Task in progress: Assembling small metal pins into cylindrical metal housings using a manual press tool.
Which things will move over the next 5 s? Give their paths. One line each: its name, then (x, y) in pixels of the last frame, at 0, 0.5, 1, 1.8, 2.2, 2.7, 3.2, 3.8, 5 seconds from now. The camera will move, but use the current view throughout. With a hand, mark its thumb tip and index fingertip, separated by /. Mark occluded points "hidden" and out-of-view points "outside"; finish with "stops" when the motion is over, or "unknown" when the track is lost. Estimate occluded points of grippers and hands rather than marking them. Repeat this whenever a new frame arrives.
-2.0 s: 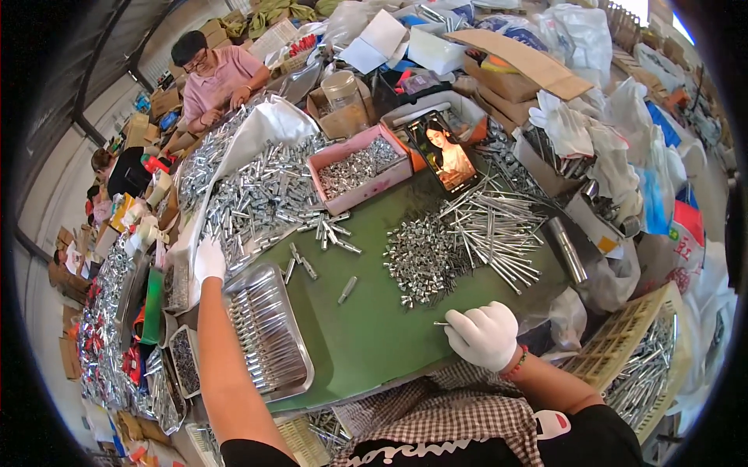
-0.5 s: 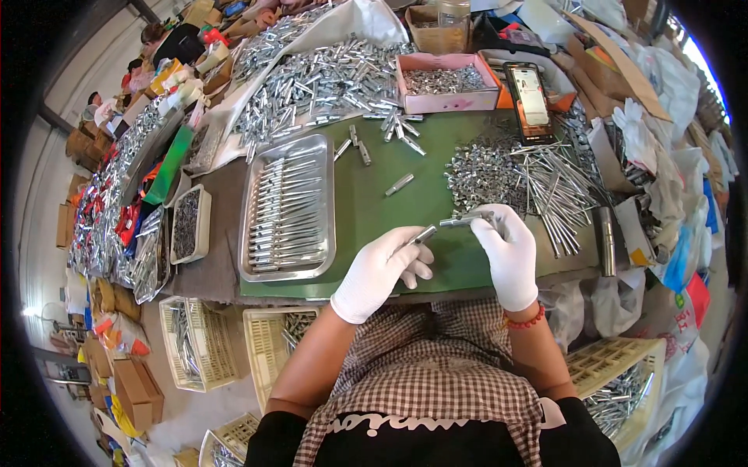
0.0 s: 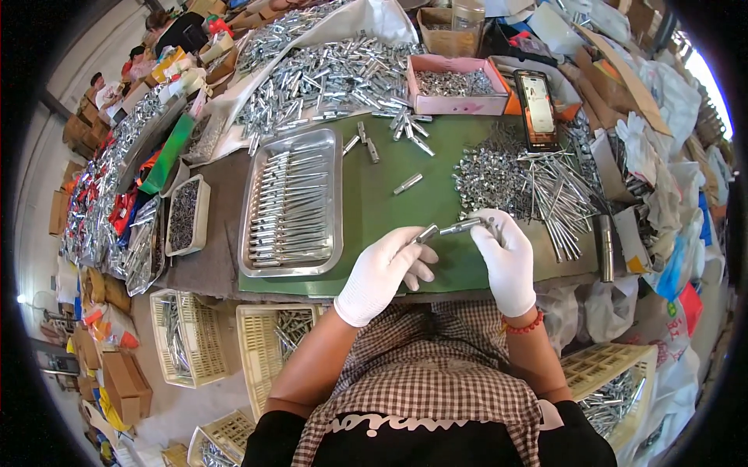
cylindrical metal housing: (458, 226) (417, 181) stops
cylindrical metal housing: (493, 230) (444, 233) (451, 220) stops
left hand: (413, 247)/(425, 233) (410, 253)/(412, 240) (279, 150)/(276, 143) (286, 137)/(265, 134) (325, 127)/(310, 120) (367, 106)/(358, 104) (354, 136)/(346, 133) (324, 103)/(325, 102) (431, 203)/(429, 199)
right hand: (474, 228)/(471, 218) (431, 237)/(429, 222) (458, 219)/(450, 197) (462, 270)/(457, 252) (458, 271)/(454, 251) (458, 272)/(451, 254) (453, 272)/(448, 254) (456, 269)/(450, 253) (466, 268)/(468, 242)

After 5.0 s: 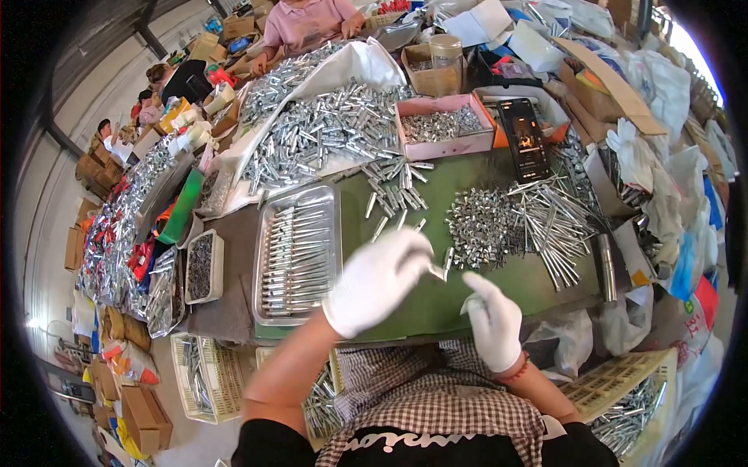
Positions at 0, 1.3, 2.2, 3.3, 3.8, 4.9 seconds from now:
cylindrical metal housing: (435, 271) (452, 295) (472, 301) (475, 303) stops
thin metal pin: hidden (483, 283) (493, 300) (500, 298) (490, 298) (507, 288)
left hand: (419, 252)/(418, 246) (433, 296)/(439, 291) (469, 310)/(467, 298) stops
right hand: (463, 306)/(461, 281) (471, 291)/(469, 288) (512, 302)/(506, 296) (505, 259)/(505, 256) (499, 295)/(490, 291) (605, 266)/(618, 240)

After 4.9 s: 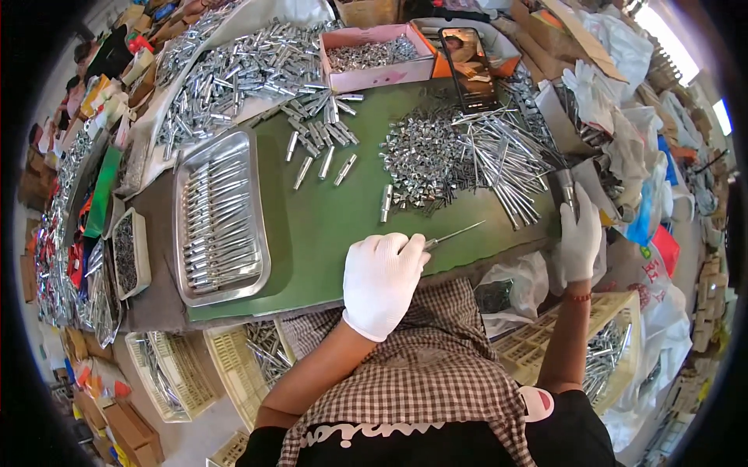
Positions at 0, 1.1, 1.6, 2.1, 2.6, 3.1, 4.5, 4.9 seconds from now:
cylindrical metal housing: (386, 203) (386, 203) (386, 203) (386, 203) (386, 203) (386, 203) (429, 250) (428, 251)
cylindrical metal housing: (429, 244) (426, 247) (429, 244) (391, 252) (204, 227) hidden hidden hidden
thin metal pin: (460, 231) (456, 228) (459, 226) (430, 237) (232, 218) hidden hidden hidden
thin metal pin: hidden hidden hidden hidden (474, 203) (470, 208) (454, 242) (449, 243)
left hand: (421, 257)/(419, 244) (418, 257)/(417, 239) (426, 258)/(426, 239) (383, 252)/(379, 247) (202, 229)/(203, 224) (337, 234)/(332, 212) (417, 263)/(417, 251) (417, 262)/(418, 251)
right hand: (563, 208)/(576, 182) (557, 205)/(568, 187) (525, 154)/(531, 154) (537, 182)/(534, 171) (493, 208)/(490, 203) (492, 212)/(491, 203) (476, 244)/(474, 238) (469, 239)/(465, 234)

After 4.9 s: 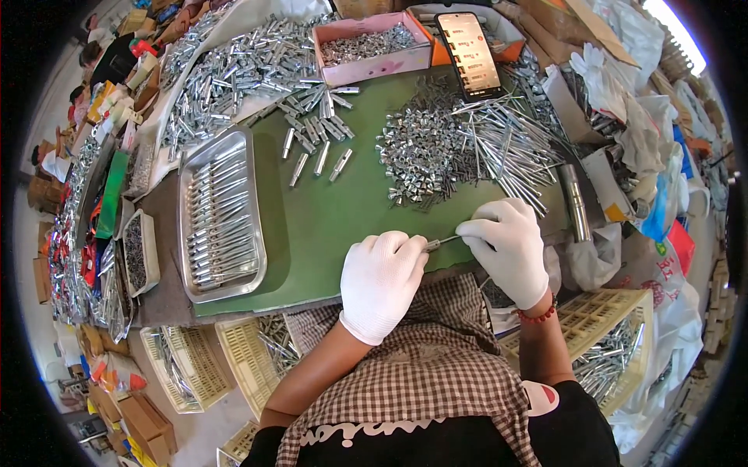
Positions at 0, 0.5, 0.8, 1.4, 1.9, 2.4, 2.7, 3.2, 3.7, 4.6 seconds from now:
thick steel cylinder tool: (575, 202) (575, 202) (575, 202) (575, 202) (575, 202) (575, 202) (575, 202) (575, 202) (452, 255) hidden
thin metal pin: (451, 238) (451, 235) (457, 232) (452, 236) (451, 233) (458, 231) (462, 230) (468, 228) (474, 223) (467, 227)
right hand: (473, 233)/(468, 229) (453, 192)/(458, 191) (472, 203)/(473, 200) (451, 207)/(448, 205) (467, 236)/(457, 225) (444, 245)/(444, 240) (445, 245)/(444, 242) (524, 229)/(530, 194) (467, 286)/(466, 237) (555, 155)/(555, 147)

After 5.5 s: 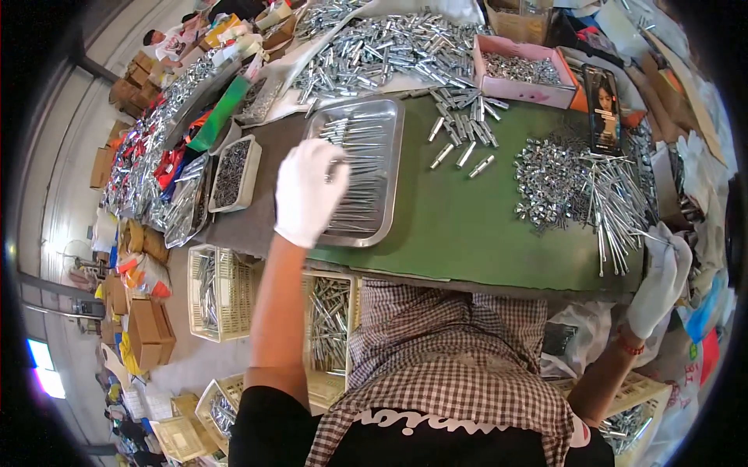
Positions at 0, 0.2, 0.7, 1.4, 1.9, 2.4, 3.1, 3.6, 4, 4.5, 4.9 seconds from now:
thick steel cylinder tool: (652, 239) (652, 239) (652, 239) (652, 239) (652, 239) (652, 239) (652, 239) (652, 239) (652, 239) (547, 278) (657, 259)
cylindrical metal housing: (482, 166) (482, 166) (482, 166) (533, 259) stops
thin metal pin: (645, 235) (632, 244) (595, 267) (548, 259) (546, 262) (543, 262) (546, 261) (556, 259) (564, 257) (569, 256) (562, 256)
left hand: (350, 167)/(350, 163) (321, 168)/(323, 163) (456, 186)/(459, 172) (509, 273)/(526, 262) (519, 270)/(523, 257) (518, 272)/(525, 256) (520, 271)/(527, 257) (514, 272)/(519, 264) (520, 272)/(527, 256) stops
right hand: (669, 250)/(669, 235) (652, 250)/(650, 235) (590, 263)/(593, 258) (563, 268)/(560, 260) (558, 269)/(558, 261) (556, 262)/(555, 258) (557, 256)/(556, 252) (536, 275)/(536, 264) (628, 267)/(640, 247) (545, 307)/(562, 264) (649, 270)/(663, 252)

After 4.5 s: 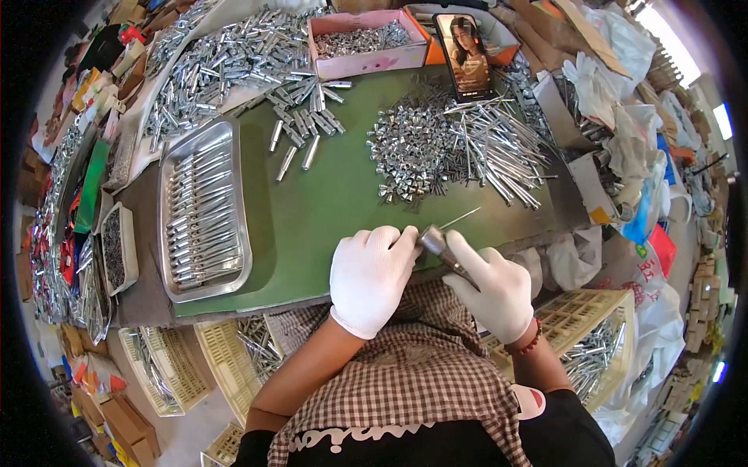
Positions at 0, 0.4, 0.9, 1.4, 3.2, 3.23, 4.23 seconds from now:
thick steel cylinder tool: (443, 250) (566, 186) (568, 192) (571, 199) stops
cylindrical metal housing: (418, 241) (420, 237) (290, 212) (185, 193) hidden hidden hidden
cylindrical metal housing: (285, 163) (285, 163) (285, 163) (285, 163) (416, 239) stops
thin metal pin: (460, 218) (453, 221) (451, 225) (211, 183) hidden hidden hidden
left hand: (409, 253)/(412, 232) (410, 254)/(411, 233) (419, 247)/(417, 239) (189, 200)/(189, 197) (404, 252)/(407, 233) stops
right hand: (454, 277)/(454, 230) (560, 199)/(571, 177) (537, 170)/(539, 163) (487, 218)/(490, 213) (464, 234)/(459, 228) (464, 234)/(458, 228) (444, 186)/(446, 186)

